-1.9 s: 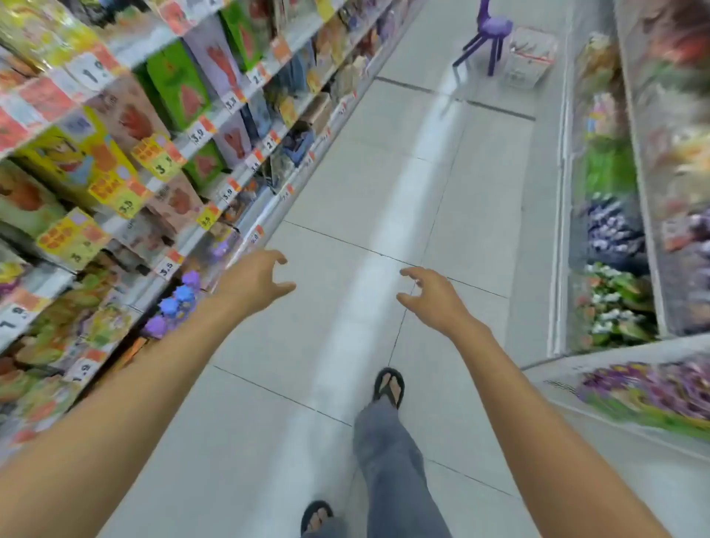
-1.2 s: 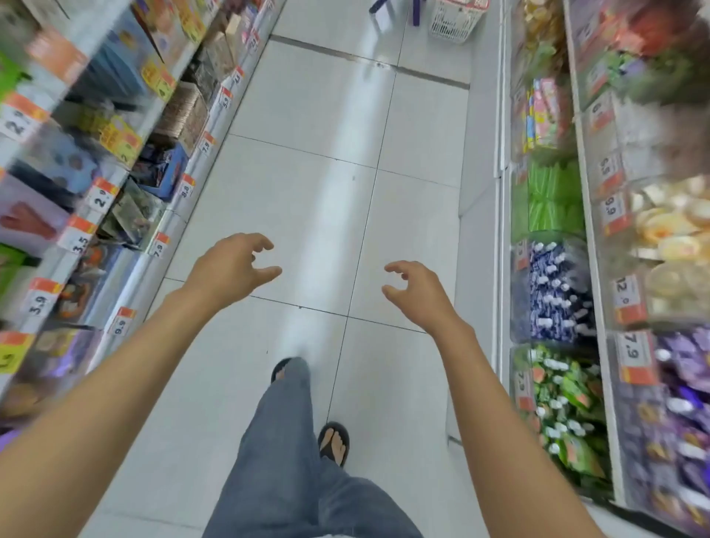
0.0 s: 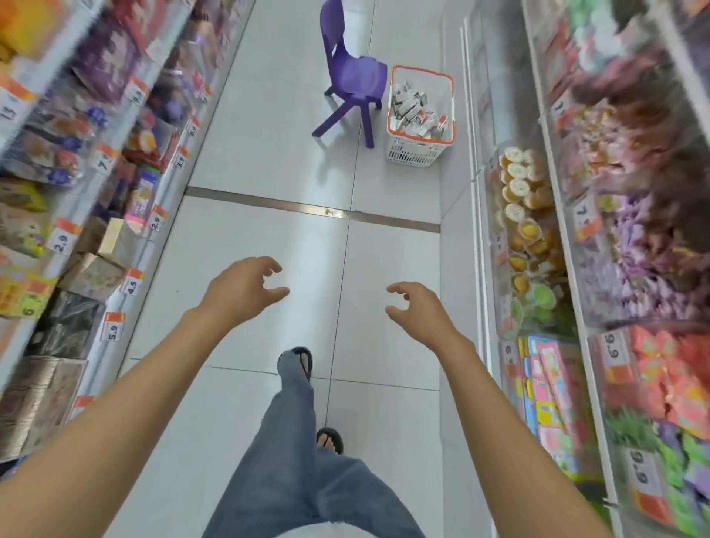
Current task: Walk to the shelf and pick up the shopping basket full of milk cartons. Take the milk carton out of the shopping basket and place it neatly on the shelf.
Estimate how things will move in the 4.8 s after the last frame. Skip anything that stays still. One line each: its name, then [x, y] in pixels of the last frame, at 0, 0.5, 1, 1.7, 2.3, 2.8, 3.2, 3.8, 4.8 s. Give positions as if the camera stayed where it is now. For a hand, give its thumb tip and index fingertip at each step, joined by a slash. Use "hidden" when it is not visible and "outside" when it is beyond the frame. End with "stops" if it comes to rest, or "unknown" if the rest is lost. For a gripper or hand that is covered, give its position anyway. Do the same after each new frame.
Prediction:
small green-topped drink carton: hidden hidden hidden hidden hidden hidden [420, 107] [417, 108] [472, 15]
small green-topped drink carton: hidden hidden hidden hidden hidden hidden [427, 93] [424, 82] [482, 11]
left hand: [288, 289]/[279, 271] [350, 108]/[344, 101] [379, 11]/[372, 9] outside outside [443, 51]/[449, 58] [425, 89]/[432, 94] [421, 81]/[429, 84] [462, 21]/[479, 18]
right hand: [387, 309]/[387, 291] [414, 134]/[415, 129] [435, 36]/[433, 34] outside [473, 17]/[478, 22] [434, 83]/[441, 91] [414, 102]/[428, 110] [405, 103]/[426, 112] [468, 16]/[482, 10]

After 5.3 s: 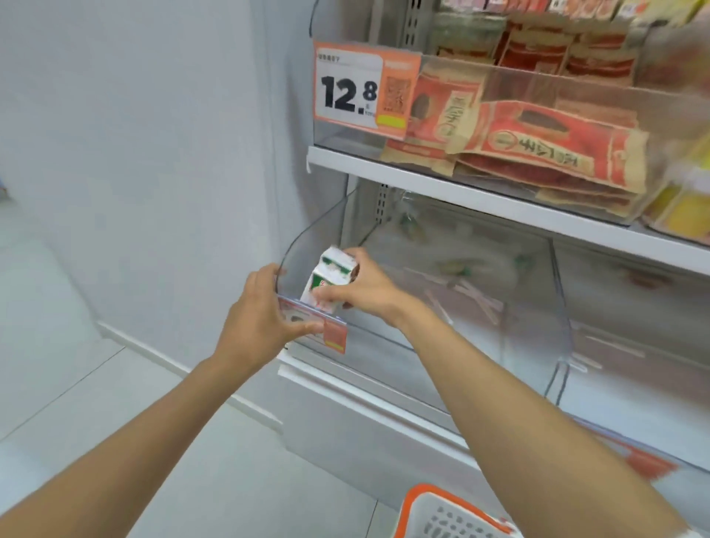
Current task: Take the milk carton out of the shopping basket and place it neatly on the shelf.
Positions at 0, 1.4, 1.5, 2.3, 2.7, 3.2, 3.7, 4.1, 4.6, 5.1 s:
small green-topped drink carton: [337, 263] [319, 279] stops
small green-topped drink carton: outside outside outside outside outside outside [477, 435] [385, 260] [346, 281] [332, 266]
small green-topped drink carton: hidden outside outside outside outside [504, 530] [452, 396] [405, 237] [338, 257] [342, 254]
left hand: [327, 328]/[285, 271] outside outside outside outside outside [495, 489]/[447, 363] [344, 326]/[295, 243] [327, 322]/[285, 247] [327, 321]/[284, 247]
right hand: [313, 296]/[334, 266] outside outside outside outside outside [473, 455]/[457, 402] [371, 267]/[391, 246] [341, 258]/[346, 251] [324, 262]/[350, 248]

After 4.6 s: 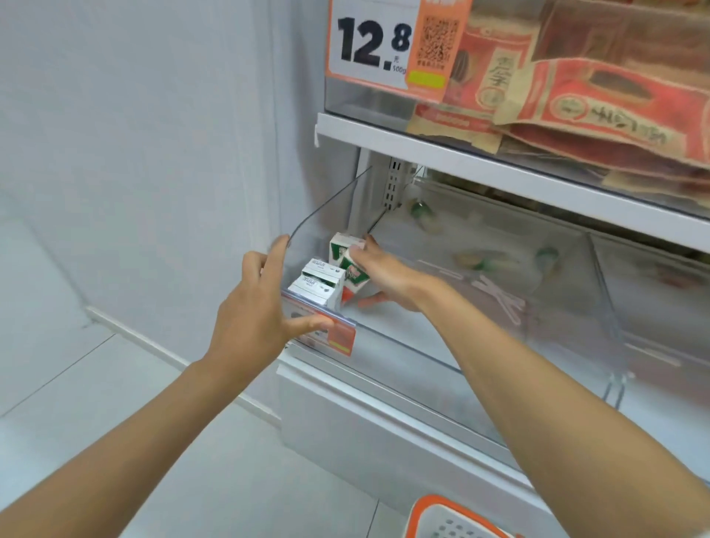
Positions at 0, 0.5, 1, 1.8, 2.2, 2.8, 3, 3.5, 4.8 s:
small green-topped drink carton: [353, 274] [338, 257] [342, 262] stops
small green-topped drink carton: hidden hidden hidden outside outside outside outside outside [367, 239]
small green-topped drink carton: hidden hidden hidden outside outside outside outside outside [373, 225]
left hand: [333, 325]/[286, 235] [334, 324]/[285, 236] [335, 327]/[281, 237] outside outside outside outside outside [347, 327]/[325, 258]
right hand: [349, 248]/[354, 241] [330, 253]/[358, 238] [348, 274]/[367, 249] outside outside outside outside outside [347, 241]/[371, 216]

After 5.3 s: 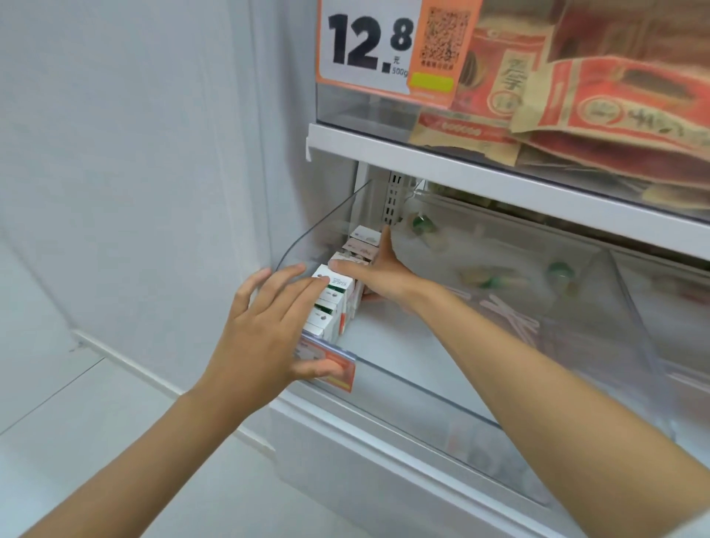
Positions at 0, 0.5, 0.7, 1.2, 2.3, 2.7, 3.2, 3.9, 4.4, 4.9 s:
small green-topped drink carton: outside outside outside outside outside outside [485, 365] [350, 330] [350, 338] [350, 338]
small green-topped drink carton: hidden hidden outside outside outside outside [573, 366] [365, 312] stops
left hand: [347, 361]/[317, 282] [368, 396]/[365, 341] outside/[502, 521] outside outside outside [436, 392]/[387, 316] [330, 358]/[291, 287] [366, 401]/[313, 356] outside
right hand: [328, 265]/[389, 226] [477, 364]/[484, 332] [618, 527]/[594, 507] outside outside outside [485, 430]/[498, 329] [346, 334]/[350, 313] [447, 356]/[443, 312] outside

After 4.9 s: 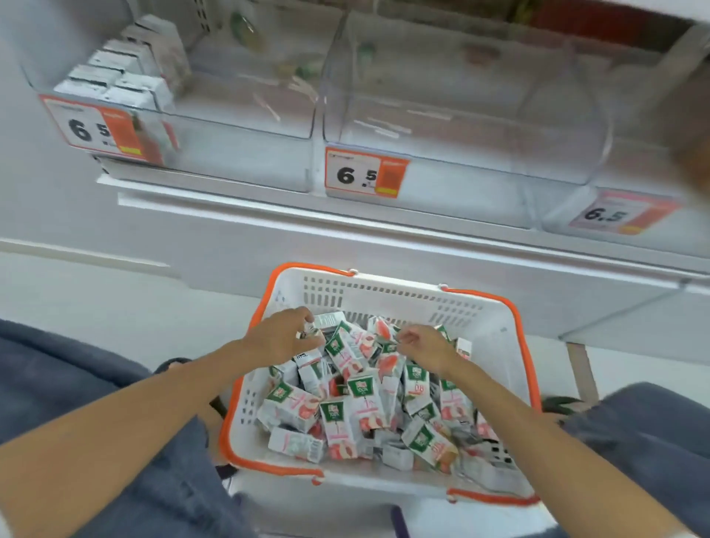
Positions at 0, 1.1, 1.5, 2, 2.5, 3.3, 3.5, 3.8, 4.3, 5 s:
small green-topped drink carton: [367, 400] [294, 309] [293, 271] [172, 98] [151, 46] [163, 59] stops
small green-topped drink carton: [344, 355] [342, 349] [326, 259] [196, 113] [148, 59] [151, 69] stops
small green-topped drink carton: hidden hidden [354, 338] [354, 338] [354, 338] [354, 338] [354, 338] [354, 338] [354, 310] [317, 315]
small green-topped drink carton: hidden hidden hidden hidden hidden [380, 328] [380, 328] [380, 328] [375, 316] [366, 295]
left hand: [323, 338]/[311, 324] [303, 318]/[296, 304] [297, 259]/[302, 265] [213, 162]/[186, 85] [150, 149]/[108, 66] [214, 185]/[196, 147] [312, 298]/[305, 263] [329, 336]/[324, 313] [356, 318]/[335, 315] [317, 310]/[316, 301]
right hand: [397, 350]/[395, 345] [341, 364]/[348, 322] [331, 276]/[328, 229] [193, 125]/[197, 75] [137, 71]/[161, 51] [267, 146]/[257, 137] [376, 283]/[367, 281] [371, 338]/[372, 324] [355, 321]/[353, 328] [370, 309]/[383, 292]

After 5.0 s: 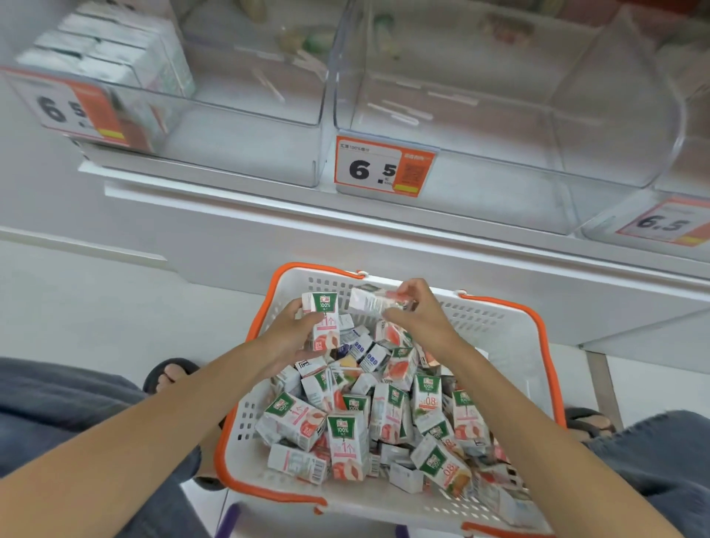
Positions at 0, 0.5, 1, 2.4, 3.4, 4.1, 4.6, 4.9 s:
small green-topped drink carton: [322, 321] [331, 296] [227, 62] [184, 32] [164, 13] [164, 13] hidden hidden
small green-topped drink carton: [377, 302] [348, 273] [242, 5] [185, 12] [178, 1] [178, 1] hidden hidden
small green-topped drink carton: [443, 347] [443, 347] [443, 347] hidden hidden [430, 348] [432, 355] [428, 342]
left hand: [323, 316]/[321, 305] [337, 298]/[332, 271] [168, 81]/[137, 8] [94, 28]/[103, 1] [131, 54]/[122, 50] [325, 336]/[323, 336] [360, 345]/[359, 344] [382, 342]/[383, 328]
right hand: [381, 317]/[396, 299] [329, 309]/[345, 239] [202, 101]/[223, 7] [144, 1]/[153, 4] [214, 55]/[217, 29] [427, 348]/[430, 335] [448, 365]/[447, 342] [435, 355]/[432, 339]

